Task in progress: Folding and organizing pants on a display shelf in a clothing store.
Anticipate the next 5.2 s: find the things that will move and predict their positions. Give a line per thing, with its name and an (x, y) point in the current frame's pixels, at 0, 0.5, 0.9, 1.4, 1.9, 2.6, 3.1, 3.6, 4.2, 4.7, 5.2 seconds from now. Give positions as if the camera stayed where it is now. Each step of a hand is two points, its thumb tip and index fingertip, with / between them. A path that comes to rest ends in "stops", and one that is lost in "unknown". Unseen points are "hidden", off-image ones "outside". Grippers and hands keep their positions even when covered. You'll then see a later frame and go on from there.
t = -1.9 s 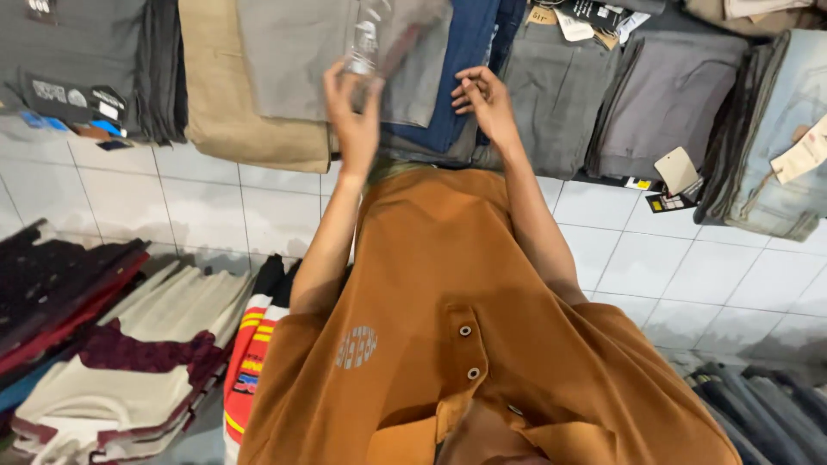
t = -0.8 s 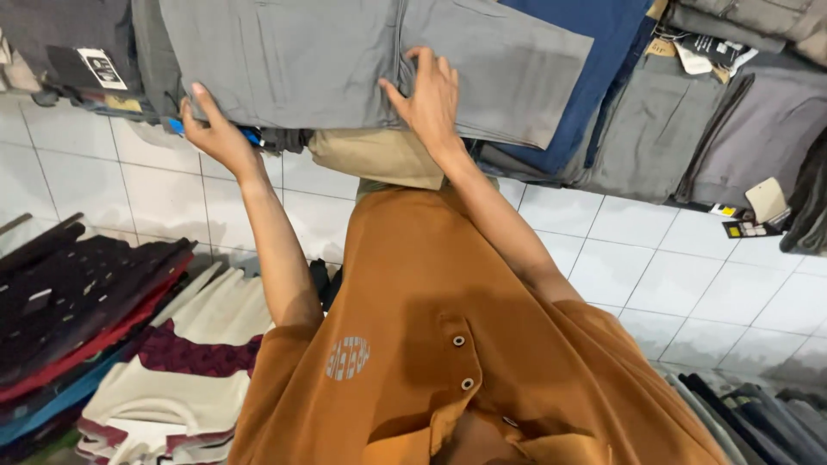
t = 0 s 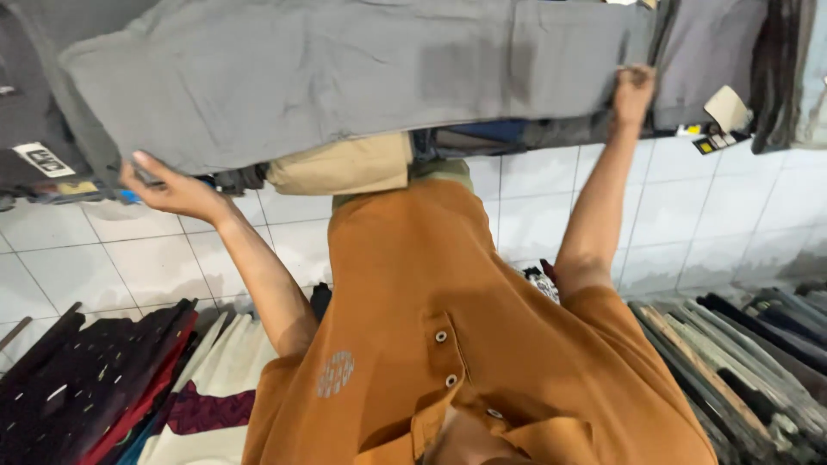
light grey pants with red patch: (355, 71) (405, 78) (429, 72) (482, 74) (487, 73) (472, 86) (487, 87) (491, 87) (477, 77) (453, 75) (375, 71)
left hand: (140, 158)/(134, 158) (176, 170)/(141, 181) (348, 126)/(316, 145) (650, 102)/(668, 85) (662, 99)/(677, 84) (657, 116)/(671, 98) (708, 49)/(709, 32) (686, 34)/(691, 27) (650, 86)/(691, 49) (539, 58)/(540, 11) (299, 70)/(251, 33)
right hand: (629, 71)/(634, 64) (653, 80)/(660, 79) (691, 84)/(672, 83) (671, 104)/(700, 73) (682, 107)/(688, 90) (654, 113)/(659, 103) (667, 99)/(672, 95) (665, 117)/(670, 100) (661, 104)/(670, 101) (549, 70)/(567, 25) (629, 51)/(659, 23)

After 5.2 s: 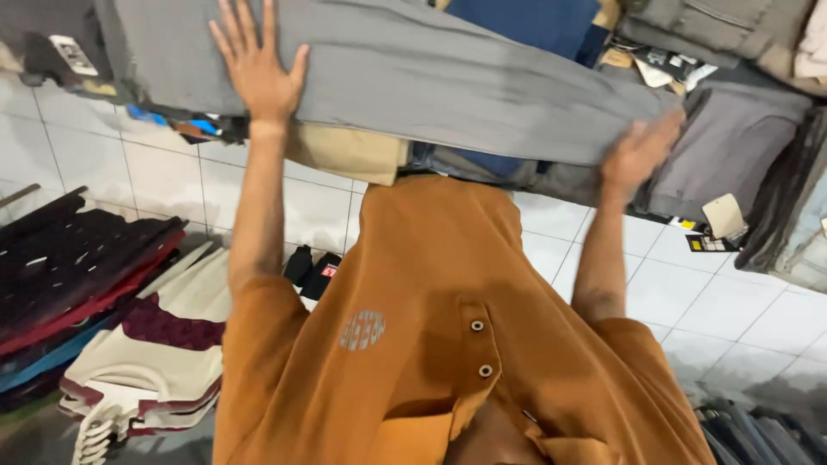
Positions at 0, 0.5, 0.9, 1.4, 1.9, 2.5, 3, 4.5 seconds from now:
light grey pants with red patch: (381, 71) (349, 62) (348, 73) (365, 68) (326, 61) (385, 72) (454, 93) (513, 111)
left hand: (309, 49)/(272, 4) (382, 21)/outside (298, 16)/outside (351, 106)/(336, 62) (205, 57)/(140, 15) (301, 35)/outside (324, 47)/(304, 7) (690, 194)/(700, 185)
right hand: (632, 126)/(666, 109) (398, 52)/(406, 3) (517, 91)/(551, 72) (389, 79)/(399, 43) (498, 100)/(539, 88) (461, 81)/(491, 44) (664, 129)/(698, 106) (681, 199)/(681, 199)

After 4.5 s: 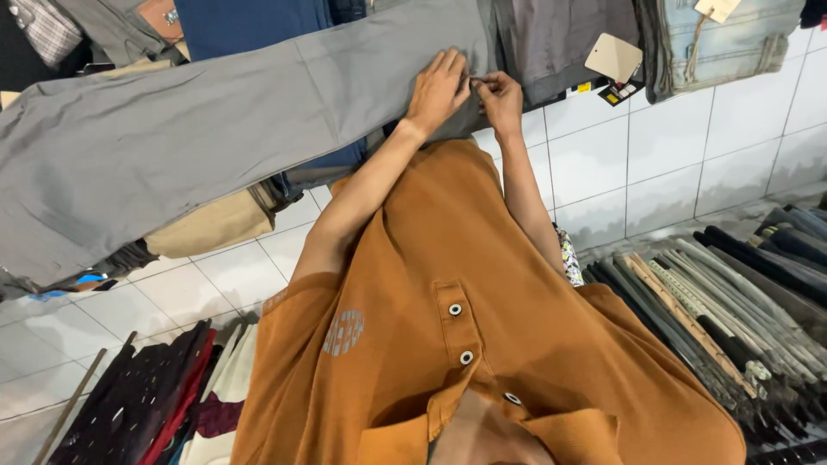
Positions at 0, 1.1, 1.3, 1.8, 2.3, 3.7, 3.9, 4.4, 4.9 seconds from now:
light grey pants with red patch: (239, 114) (199, 134) (187, 135) (66, 181) (89, 161) (76, 150) (82, 151) (72, 157) (54, 163)
left hand: (465, 80)/(463, 67) (390, 90)/(372, 41) (365, 91)/(341, 44) (118, 111)/(149, 81) (129, 130)/(107, 118) (121, 161)/(57, 140) (139, 177)/(70, 149) (103, 193)/(83, 181) (100, 197)/(90, 190)
right hand: (479, 84)/(481, 83) (488, 59)/(490, 60) (487, 54)/(486, 56) (177, 147)/(154, 122) (224, 150)/(208, 127) (254, 143)/(239, 130) (254, 142)/(238, 129) (234, 151)/(209, 136) (109, 186)/(95, 179)

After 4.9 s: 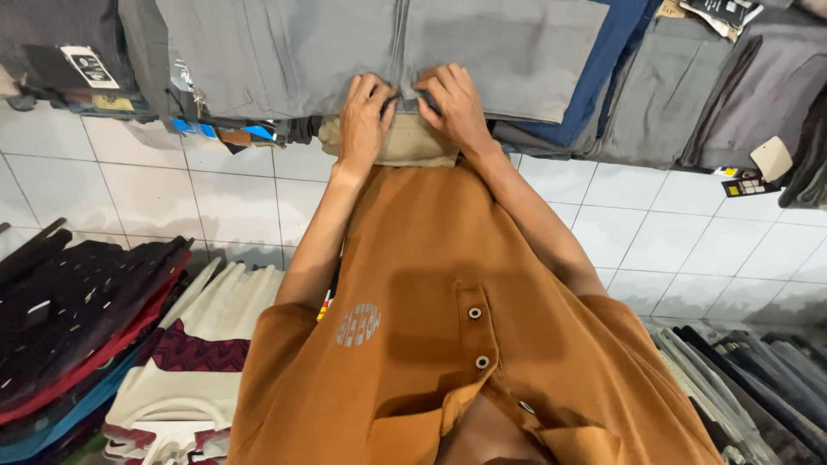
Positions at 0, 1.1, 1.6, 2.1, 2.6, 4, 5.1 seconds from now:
light grey pants with red patch: (388, 52) (385, 49) (416, 46) (425, 60) (417, 69) (403, 54) (545, 44)
left hand: (392, 104)/(395, 94) (469, 48)/outside (504, 30)/outside (483, 4)/outside (506, 35)/outside (341, 54)/outside (480, 48)/(458, 5)
right hand: (419, 100)/(419, 87) (504, 44)/(536, 0) (557, 36)/outside (535, 50)/(562, 5) (537, 60)/(566, 14) (388, 58)/(369, 27) (628, 48)/(674, 14)

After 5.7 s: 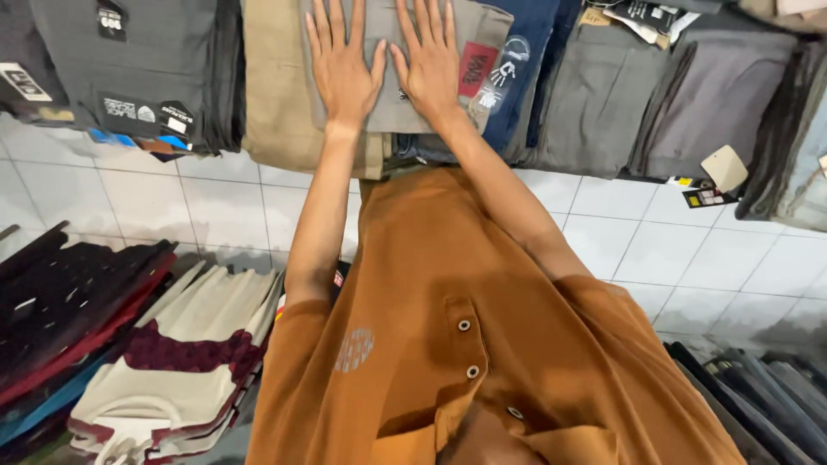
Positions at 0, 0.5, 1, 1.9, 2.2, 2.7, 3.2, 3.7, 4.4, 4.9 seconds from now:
light grey pants with red patch: (407, 65) (428, 56) (460, 64) (499, 31) (511, 22) (497, 32) (482, 39) (385, 16) (664, 170) (654, 162)
right hand: (388, 36)/outside (410, 39)/outside (447, 121)/(465, 91) outside outside (462, 59)/(481, 15) (511, 165)/(506, 149) (543, 240)/(542, 227) (574, 240)/(566, 222) (736, 200)/(716, 179)

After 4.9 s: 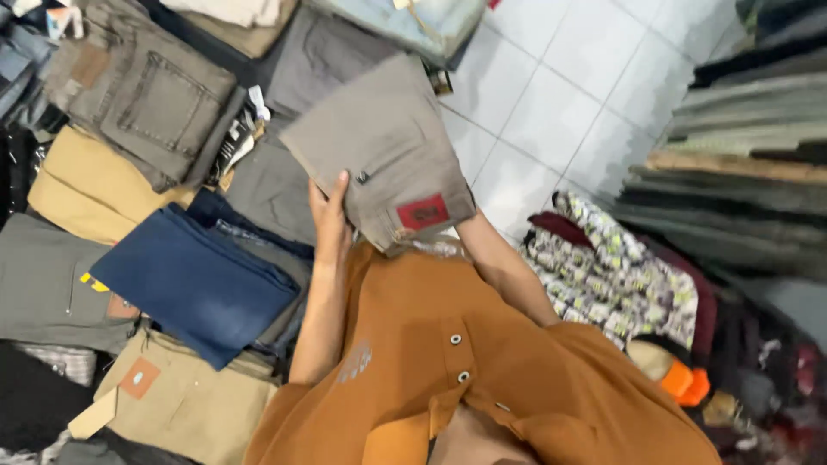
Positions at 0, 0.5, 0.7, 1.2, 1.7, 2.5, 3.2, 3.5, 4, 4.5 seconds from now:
light grey pants with red patch: (381, 149) (361, 59) (367, 61) (372, 49) (346, 17) stops
dark grey folded pants: (274, 191) (274, 191) (274, 191) (274, 191) (274, 191) (274, 191) (303, 116) (295, 128) (273, 185) (233, 210)
left hand: (345, 171)/(321, 157) (335, 72)/(305, 72) (360, 81)/(338, 76) (374, 83)/(345, 79) (344, 153)/(342, 164) (316, 135)/(332, 156) (315, 150)/(336, 154) (300, 154)/(326, 161) (240, 256)/(238, 243) (213, 234)/(163, 246)
right hand: (402, 133)/(393, 126) outside/(411, 12) (432, 16)/(419, 30) (445, 34)/(441, 38) (457, 85)/(458, 90) (400, 143)/(394, 144) (370, 190)/(368, 184) (352, 190)/(350, 190) (260, 122)/(254, 147) (258, 169)/(257, 178)

